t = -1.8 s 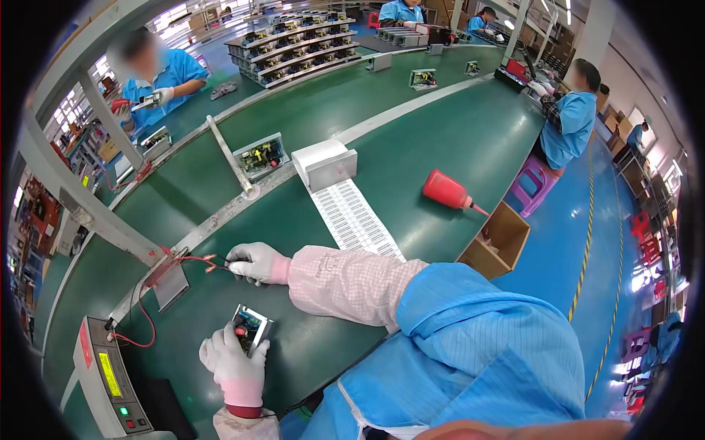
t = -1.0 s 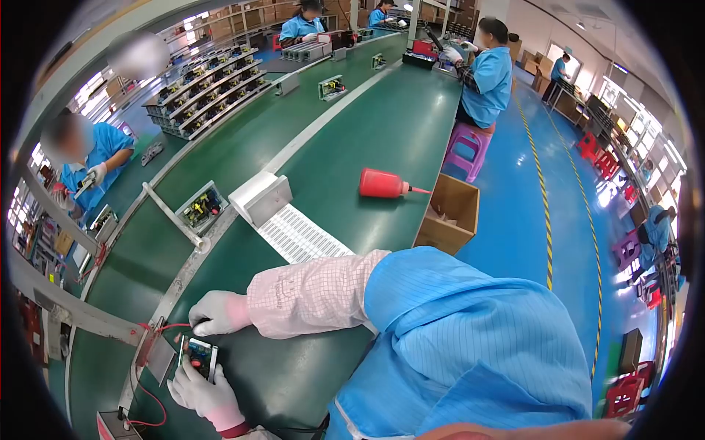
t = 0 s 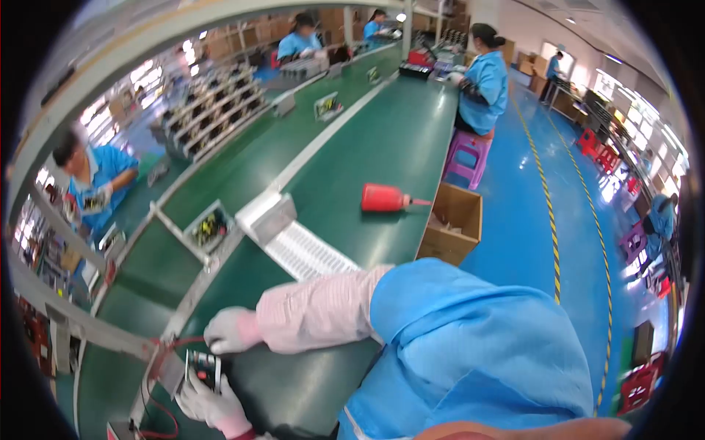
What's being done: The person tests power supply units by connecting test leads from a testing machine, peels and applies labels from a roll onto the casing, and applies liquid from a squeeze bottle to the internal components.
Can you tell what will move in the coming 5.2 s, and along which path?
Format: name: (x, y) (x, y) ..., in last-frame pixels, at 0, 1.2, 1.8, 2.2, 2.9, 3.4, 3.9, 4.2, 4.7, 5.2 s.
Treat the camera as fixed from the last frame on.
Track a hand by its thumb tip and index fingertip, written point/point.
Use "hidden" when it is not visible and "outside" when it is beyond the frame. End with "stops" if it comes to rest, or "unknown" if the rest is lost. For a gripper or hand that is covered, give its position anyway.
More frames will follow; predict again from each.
power supply unit in metal casing: (202, 372) (200, 373) (192, 369) (187, 366) (169, 377) stops
right hand: (216, 349)/(214, 343) (215, 356)/(213, 349) (212, 352)/(212, 347) (214, 341)/(200, 332) (397, 54)/(404, 33) (351, 214)/(330, 204) (336, 298)/(325, 301) (335, 300)/(324, 301) (371, 257)/(360, 255) (379, 286)/(369, 272)

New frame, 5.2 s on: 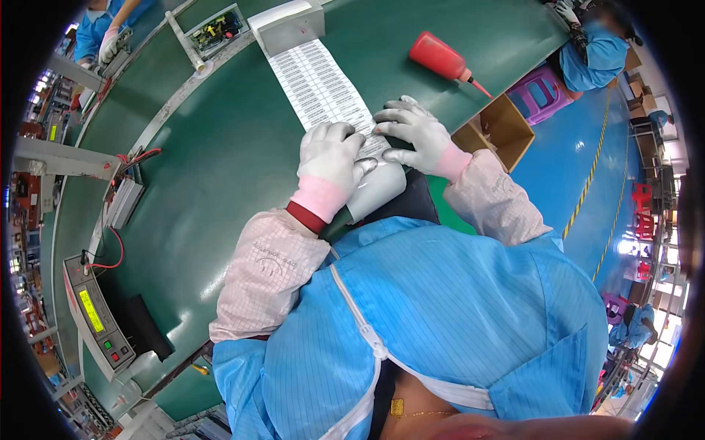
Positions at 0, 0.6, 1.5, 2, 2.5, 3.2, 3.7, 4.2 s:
power supply unit in metal casing: (217, 31) (217, 31) (217, 31) (217, 31) (217, 31) (217, 31) (208, 39) outside
small white barcode label: hidden hidden (357, 151) (344, 150) (336, 92) (234, 24) (196, 6) outside
left hand: (367, 158)/(360, 139) (369, 156)/(360, 146) (340, 161)/(343, 150) (324, 168)/(328, 157) (284, 175)/(280, 163) (228, 188)/(233, 181) (231, 193)/(235, 181) (229, 186)/(236, 180)
right hand: (386, 151)/(381, 129) (387, 158)/(379, 133) (365, 146)/(369, 156) (352, 138)/(357, 150) (341, 100)/(342, 99) outside (216, 27)/(209, 11) outside

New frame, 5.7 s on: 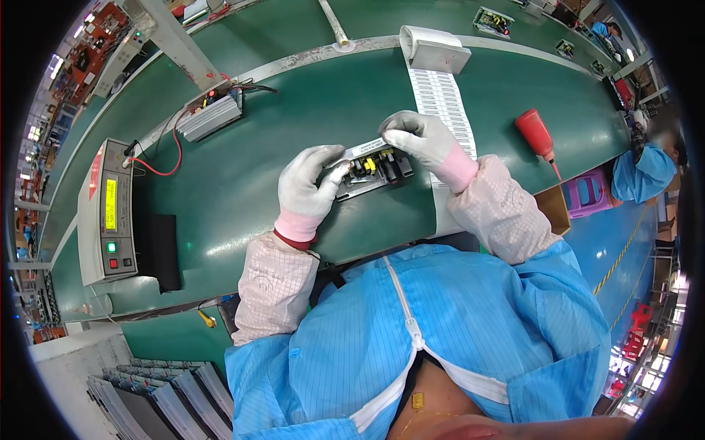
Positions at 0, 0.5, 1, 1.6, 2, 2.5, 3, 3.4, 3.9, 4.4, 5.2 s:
power supply unit in metal casing: (371, 169) (372, 169) (369, 170) (359, 169) (362, 148) (354, 144) (351, 123) (369, 119) stops
red squeeze bottle: (535, 134) (535, 134) (535, 134) (535, 134) (532, 127) (526, 122) (602, 91) (576, 83) (455, 97) (450, 102) (463, 101)
small white barcode label: (367, 146) (370, 146) (365, 148) (353, 152) hidden hidden hidden hidden hidden hidden hidden
left hand: (344, 169)/(340, 151) (350, 169)/(352, 150) (350, 169)/(354, 152) (341, 168)/(333, 153) (377, 130)/(367, 114) (350, 186)/(329, 124) (356, 151)/(340, 125) (374, 148)/(366, 132) (374, 154)/(364, 138) stops
right hand: (388, 138)/(388, 141) (386, 140)/(388, 143) (385, 140)/(393, 136) (400, 160)/(394, 135) (537, 140)/(551, 114) (530, 138)/(542, 116) (620, 97)/(605, 78) (595, 92)/(570, 62) (444, 127)/(440, 62) (436, 131)/(436, 66) (480, 118)/(452, 63)

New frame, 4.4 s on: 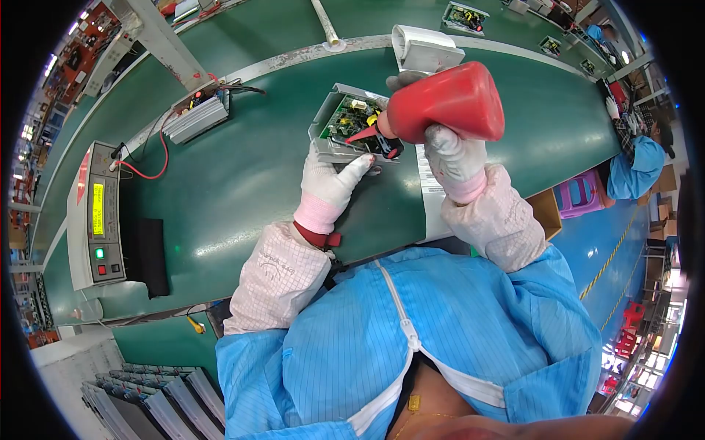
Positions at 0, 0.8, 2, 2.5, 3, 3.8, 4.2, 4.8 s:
power supply unit in metal casing: (357, 125) (356, 125) (343, 117) (342, 115) (351, 119) (354, 124) stops
red squeeze bottle: (443, 106) (457, 104) (461, 117) (457, 126) (507, 110) (548, 105) (546, 106) (542, 105)
left hand: (367, 162)/(352, 141) (365, 162)/(352, 143) (333, 142)/(342, 134) (329, 141)/(339, 132) (328, 148)/(340, 137) (335, 149)/(345, 139) (337, 149)/(348, 138) (340, 148)/(351, 138)
right hand: (427, 138)/(429, 68) (475, 125)/(447, 66) (440, 149)/(453, 81) (434, 163)/(452, 85) (500, 139)/(472, 86) (547, 116)/(510, 76) (547, 116)/(509, 79) unknown

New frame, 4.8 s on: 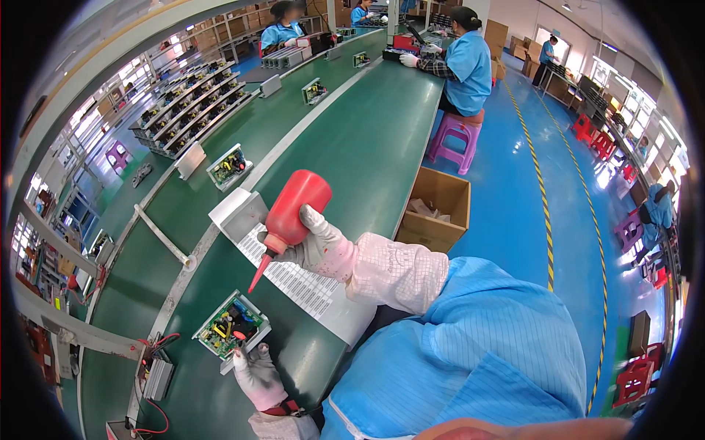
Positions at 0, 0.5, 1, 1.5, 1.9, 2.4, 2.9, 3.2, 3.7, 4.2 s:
power supply unit in metal casing: (232, 329) (231, 329) (233, 330) (239, 327) (240, 325) (240, 325) (240, 323) (245, 319) (254, 346) (256, 345)
red squeeze bottle: (295, 209) (294, 210) (289, 212) (276, 229) (250, 271) (245, 281) (248, 280) (253, 278) (261, 235) (247, 290)
left hand: (235, 351)/(237, 338) (235, 353)/(237, 339) (236, 354)/(237, 340) (241, 352)/(239, 336) (241, 354)/(238, 341) (239, 355)/(239, 343) (235, 358)/(239, 345) (232, 356)/(238, 340) (234, 366)/(231, 344) (256, 363)/(229, 351)

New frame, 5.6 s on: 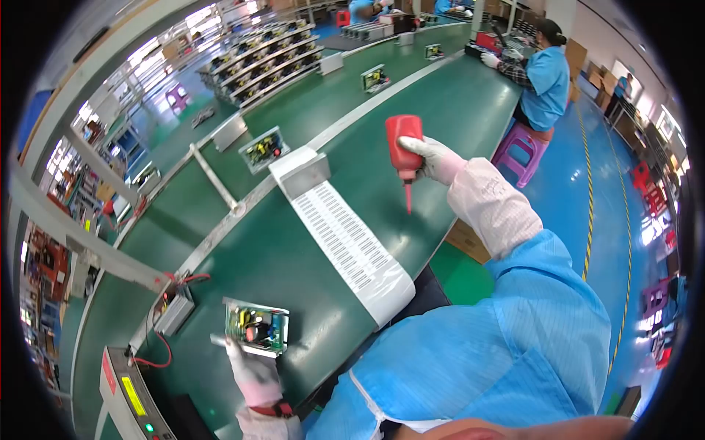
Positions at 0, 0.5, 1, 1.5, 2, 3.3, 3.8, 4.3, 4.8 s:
power supply unit in metal casing: (173, 311) (173, 311) (178, 303) (197, 308) (193, 309) hidden hidden hidden hidden
red and black test leads: (196, 277) (196, 277) (196, 277) (201, 278) (211, 271) (215, 264) (210, 271) stops
red squeeze bottle: (404, 145) (418, 178) (412, 183) stops
left hand: (229, 339)/(243, 323) (219, 347)/(205, 326) (180, 310)/(167, 289) (206, 326)/(187, 301) (204, 314)/(185, 301) unknown
right hand: (403, 140)/(398, 147) (417, 172)/(420, 157) (367, 137)/(359, 133) (227, 288)/(219, 279) (225, 274)/(224, 271) (231, 257)/(226, 254) (229, 266)/(224, 261) stops

